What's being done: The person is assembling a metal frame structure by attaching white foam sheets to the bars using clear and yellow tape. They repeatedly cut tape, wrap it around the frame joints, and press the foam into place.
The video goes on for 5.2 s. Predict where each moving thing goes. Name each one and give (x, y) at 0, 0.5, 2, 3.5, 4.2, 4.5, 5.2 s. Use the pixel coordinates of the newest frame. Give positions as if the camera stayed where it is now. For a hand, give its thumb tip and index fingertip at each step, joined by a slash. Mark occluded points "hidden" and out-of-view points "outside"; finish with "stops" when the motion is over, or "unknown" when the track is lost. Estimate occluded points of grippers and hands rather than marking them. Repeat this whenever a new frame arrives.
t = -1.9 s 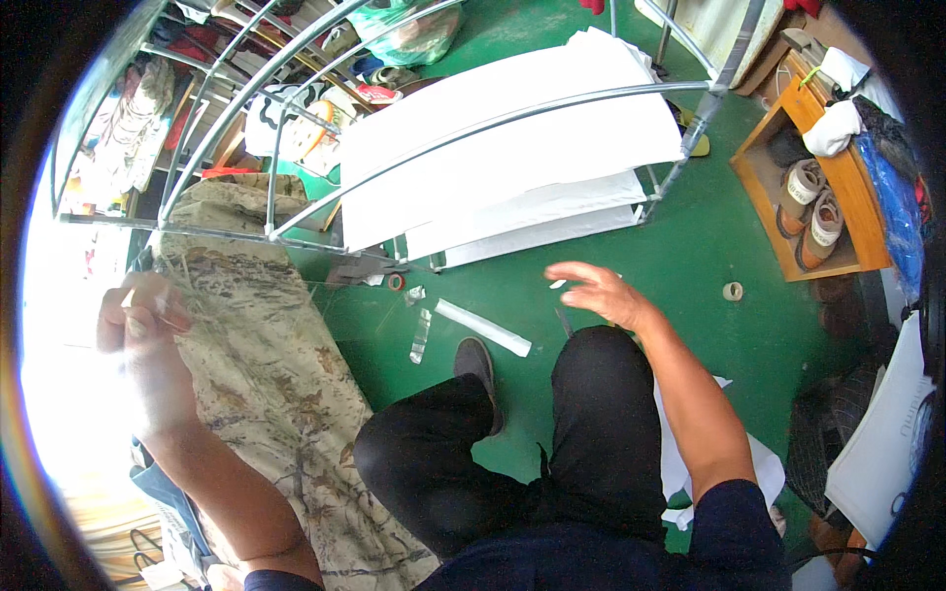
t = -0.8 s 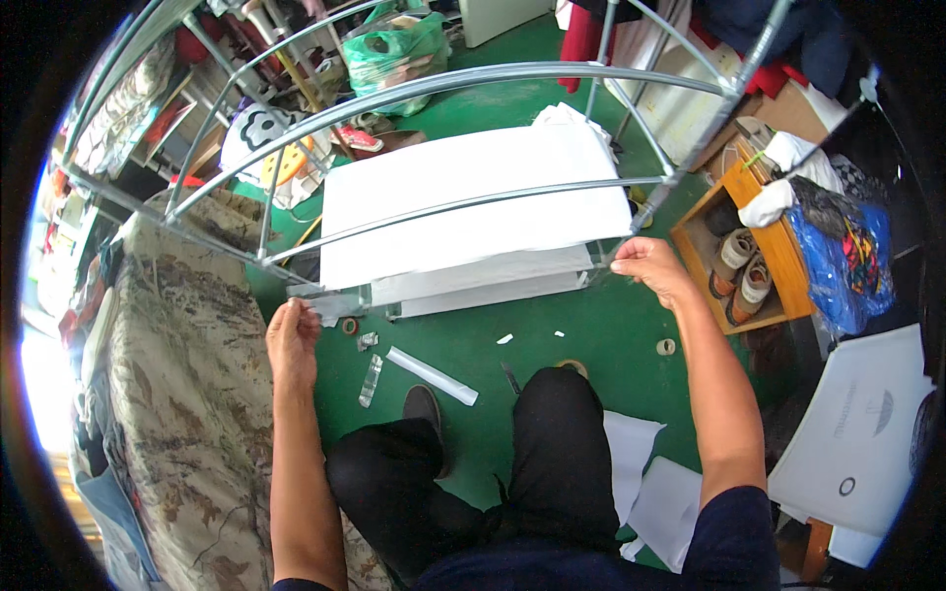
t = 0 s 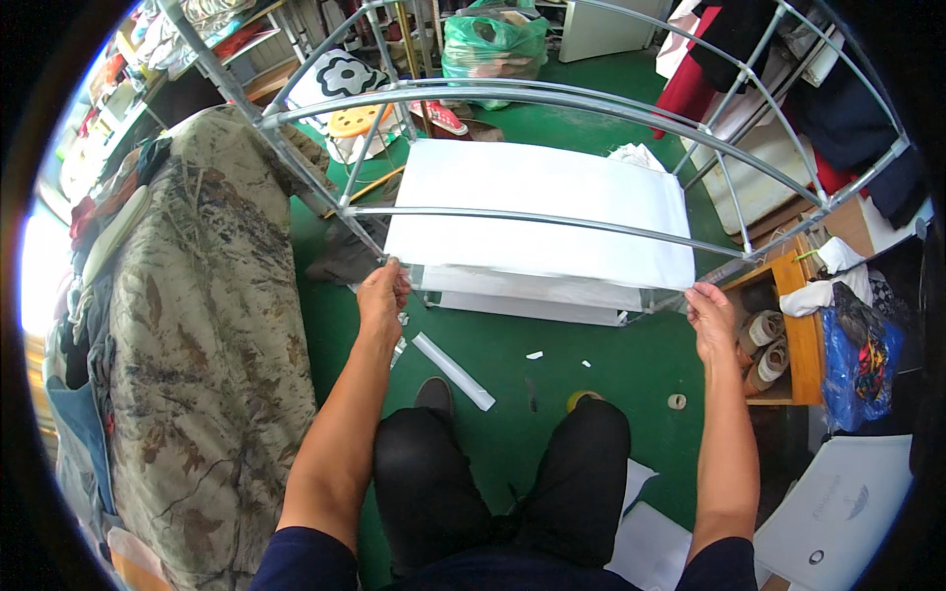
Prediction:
right hand: (689, 291)/(694, 286) (682, 287)/(683, 287) stops

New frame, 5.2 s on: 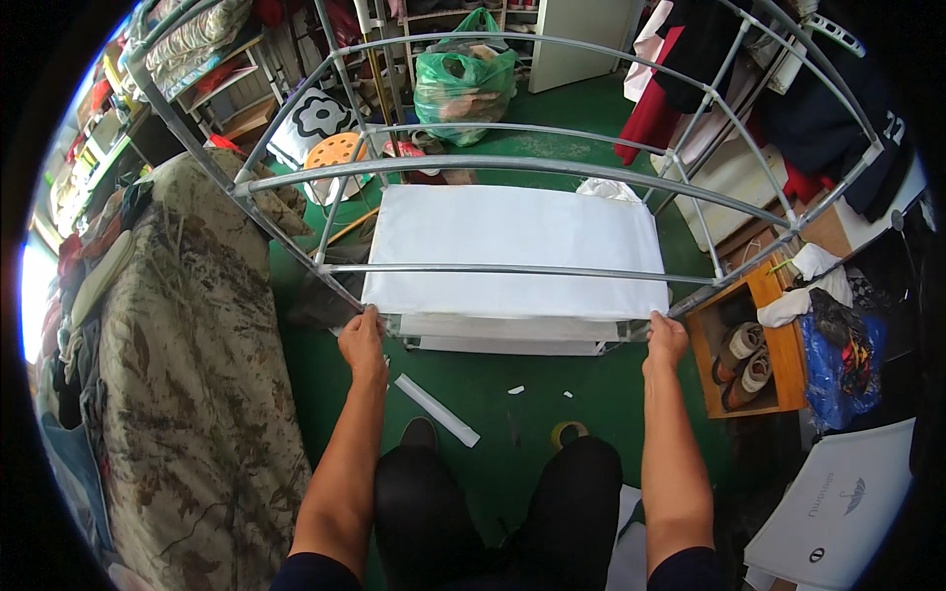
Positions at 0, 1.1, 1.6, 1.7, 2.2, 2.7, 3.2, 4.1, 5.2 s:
left hand: (370, 306)/(380, 325) (366, 306)/(377, 319) (361, 309)/(365, 325) (358, 315)/(358, 327) (513, 381)/(509, 319) (407, 356)/(385, 304) (548, 382)/(562, 319) (509, 386)/(508, 360) (448, 318)/(446, 327)
right hand: (653, 312)/(654, 317) (652, 312)/(651, 322) (650, 311)/(649, 322) (649, 309)/(646, 320) (650, 311)/(648, 322) (649, 311)/(647, 323) (646, 311)/(642, 323) (640, 326)/(628, 335) (532, 321)/(531, 323)

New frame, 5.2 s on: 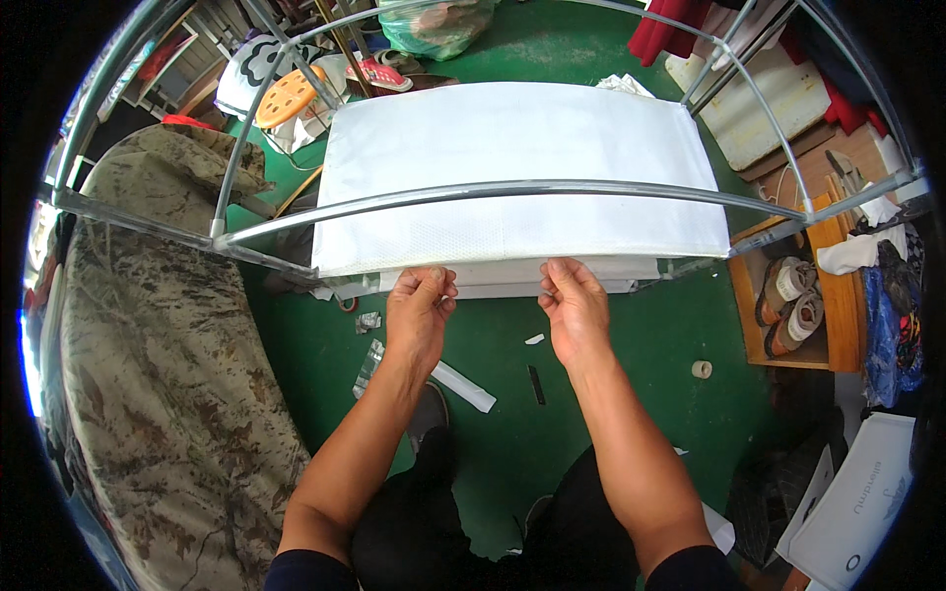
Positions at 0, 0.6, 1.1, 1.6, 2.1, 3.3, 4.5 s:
long strip of clear tape: (510, 269) (505, 270) (498, 269) (498, 264) (492, 258) (513, 256) (520, 251)
left hand: (436, 267)/(435, 279) (430, 277)/(438, 276) (371, 279)/(376, 277) (364, 269)/(367, 267) (360, 262)/(366, 256) (440, 255)/(444, 183) (394, 255)/(425, 193)

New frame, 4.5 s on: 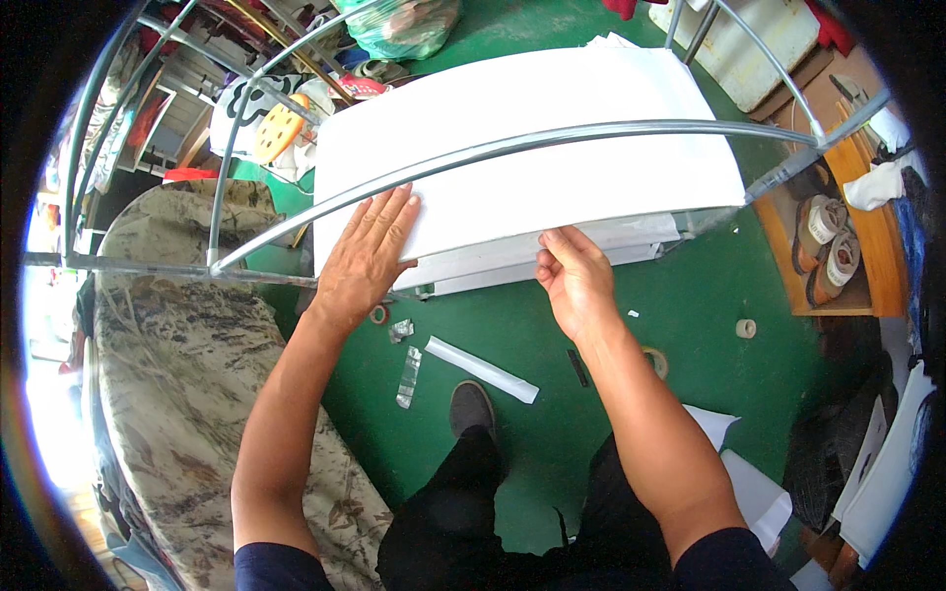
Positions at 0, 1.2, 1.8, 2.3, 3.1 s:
left hand: (405, 264)/(418, 198) (425, 269)/(406, 191) (416, 279)/(384, 200) (583, 239)/(590, 163) (531, 251)/(537, 172)
right hand: (549, 231)/(544, 229) (449, 251)/(453, 236) (462, 273)/(449, 217) (543, 337)/(554, 330) (616, 236)/(609, 220)

